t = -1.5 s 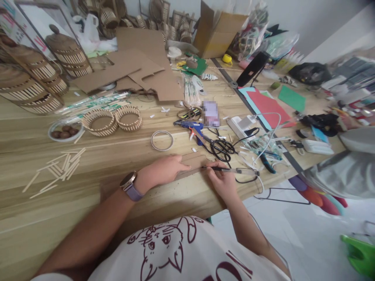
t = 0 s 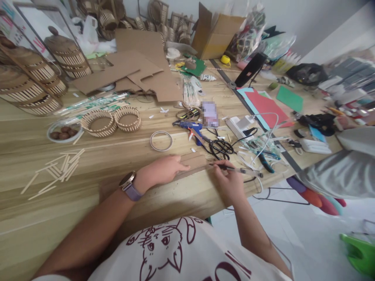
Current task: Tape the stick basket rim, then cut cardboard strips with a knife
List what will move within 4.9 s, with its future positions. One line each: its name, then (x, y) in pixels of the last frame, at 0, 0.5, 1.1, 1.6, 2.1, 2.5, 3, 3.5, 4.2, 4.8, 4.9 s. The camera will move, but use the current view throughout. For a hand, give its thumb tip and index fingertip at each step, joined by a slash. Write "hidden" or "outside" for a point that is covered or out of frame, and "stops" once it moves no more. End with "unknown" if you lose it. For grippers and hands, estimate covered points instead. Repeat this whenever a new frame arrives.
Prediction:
black and clear pen: (230, 169) (211, 184) (216, 182) (188, 183) (188, 184) (188, 183) (205, 192) (183, 197) (217, 182) (177, 196) (176, 196)
narrow cardboard strip: (193, 164) (185, 167) (174, 169) (169, 170) (170, 170) (170, 170) (171, 170) (174, 167) stops
left hand: (177, 170)/(190, 172) (176, 170)/(189, 173) (153, 179)/(169, 174) (153, 179)/(169, 175) (152, 181)/(168, 176) (152, 181)/(168, 175) (153, 178)/(169, 175) (154, 176)/(169, 175) (153, 178)/(169, 176) (159, 177)/(167, 179) (159, 178)/(165, 181)
right hand: (216, 165)/(214, 166) (197, 168)/(191, 164) (194, 170)/(190, 166) (177, 173)/(172, 168) (177, 174)/(172, 169) (177, 174)/(172, 170) (183, 175)/(177, 166) (164, 190)/(163, 191) (197, 174)/(197, 178) (158, 191)/(156, 193) (157, 191)/(155, 193)

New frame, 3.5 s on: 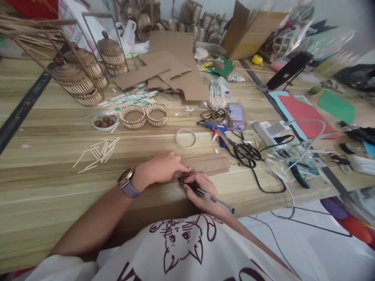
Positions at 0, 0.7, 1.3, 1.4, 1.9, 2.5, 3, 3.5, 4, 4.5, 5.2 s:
black and clear pen: (206, 195) (244, 187) (201, 193) (200, 193) (226, 188) (221, 187) (216, 193) (185, 191) (187, 189) (219, 182) (168, 196)
narrow cardboard strip: (196, 165) (196, 165) (197, 164) (197, 164) (194, 166) (189, 168) (184, 167) (184, 166) (186, 166) (184, 168) (183, 168)
left hand: (177, 170)/(191, 172) (176, 173)/(191, 173) (181, 172)/(188, 176) (182, 173)/(186, 177) (175, 173)/(191, 171) (167, 175)/(182, 172) (159, 175)/(175, 172) (160, 174)/(175, 175) (160, 174)/(174, 176) (157, 175)/(175, 171) (156, 172)/(174, 171)
right hand: (187, 185)/(186, 186) (220, 175)/(220, 179) (182, 185)/(180, 187) (181, 185)/(179, 186) (203, 179)/(203, 182) (202, 173)/(197, 166) (189, 179)/(185, 175) (164, 188)/(156, 188) (166, 186)/(160, 186) (192, 179)/(190, 179) (150, 196)/(138, 192)

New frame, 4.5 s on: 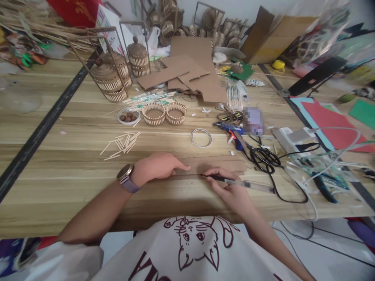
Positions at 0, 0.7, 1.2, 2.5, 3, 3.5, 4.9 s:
black and clear pen: (237, 183) (186, 190) (181, 191) (220, 176) (206, 180) stops
narrow cardboard strip: (199, 166) (198, 167) (198, 167) (192, 167) (187, 167) stops
left hand: (173, 171)/(189, 169) (172, 167)/(189, 169) (174, 167)/(190, 169) (161, 164)/(169, 156) (152, 171)/(160, 164) (150, 175)/(159, 168) (152, 174)/(159, 169)
right hand: (209, 177)/(206, 177) (168, 188)/(157, 183) (164, 189)/(152, 181) (209, 169)/(203, 163) (196, 171)/(189, 166) stops

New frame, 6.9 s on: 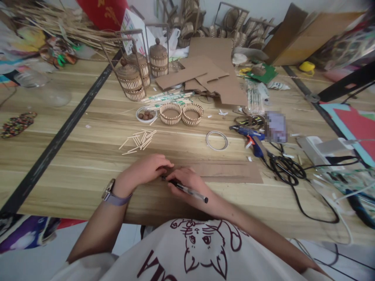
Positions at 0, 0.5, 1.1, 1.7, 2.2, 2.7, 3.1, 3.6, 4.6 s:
black and clear pen: (186, 189) (218, 185) (284, 176) (245, 145) stops
narrow cardboard strip: (209, 169) (213, 168) (209, 172) (209, 163) (203, 147) stops
yellow and black utility knife: (246, 123) (246, 123) (246, 123) (246, 123) (246, 123) (246, 123) (246, 123) (246, 123) (251, 144)
left hand: (166, 169)/(174, 169) (166, 170)/(173, 168) (171, 165)/(172, 164) (185, 165)/(190, 162) (196, 158)/(197, 154) (205, 167)/(204, 166) (205, 168)/(207, 168) (209, 173)/(209, 173) (198, 179)/(206, 172)
right hand: (170, 185)/(164, 184) (197, 179)/(194, 181) (262, 160)/(262, 155) (243, 147)/(241, 143) (268, 136)/(263, 136) (255, 123)/(248, 117) (256, 120)/(252, 121) (253, 110)/(249, 107) (260, 130)/(240, 133)

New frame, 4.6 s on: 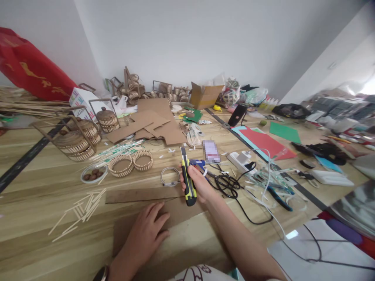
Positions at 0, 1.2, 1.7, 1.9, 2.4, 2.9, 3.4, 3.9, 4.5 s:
rectangular cardboard sheet: (170, 213) (171, 212) (170, 214) (170, 214) (169, 213) (169, 215) (167, 215) (162, 213) (161, 209)
yellow and black utility knife: (187, 177) (184, 194) (183, 191) (183, 191) (183, 195) (182, 200) (182, 202) (182, 204) (182, 206)
left hand: (161, 229)/(167, 216) (163, 225)/(167, 214) (165, 229)/(168, 215) (164, 229)/(167, 216) (164, 230)/(168, 217) (164, 231)/(167, 215) (160, 231)/(166, 217) (153, 227)/(160, 216) (149, 225)/(156, 213)
right hand: (186, 166)/(180, 169) (174, 184)/(174, 185) (175, 182)/(174, 182) (174, 182)/(174, 181) (174, 188)/(172, 183) (173, 195)/(171, 190) (173, 197)/(172, 191) (173, 200)/(171, 192) (173, 203)/(169, 194)

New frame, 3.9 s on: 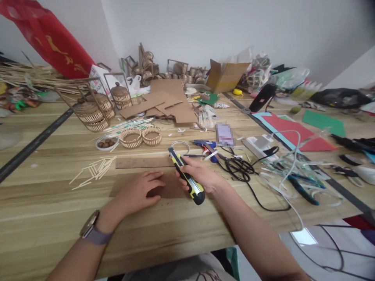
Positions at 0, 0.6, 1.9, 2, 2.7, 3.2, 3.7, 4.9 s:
rectangular cardboard sheet: (167, 185) (166, 182) (159, 182) (158, 183) (156, 191) stops
yellow and black utility knife: (186, 176) (186, 178) (186, 179) (177, 182) (172, 186) (171, 187) stops
left hand: (157, 195)/(164, 187) (153, 193)/(161, 184) (149, 170)/(155, 168) (151, 168)/(156, 164) (170, 165)/(168, 151) stops
right hand: (178, 169)/(176, 164) (177, 172)/(174, 165) (178, 182)/(182, 186) (177, 187)/(178, 186) (174, 190)/(173, 187) (173, 191)/(175, 187) (176, 188)/(173, 185) (179, 187)/(176, 188)

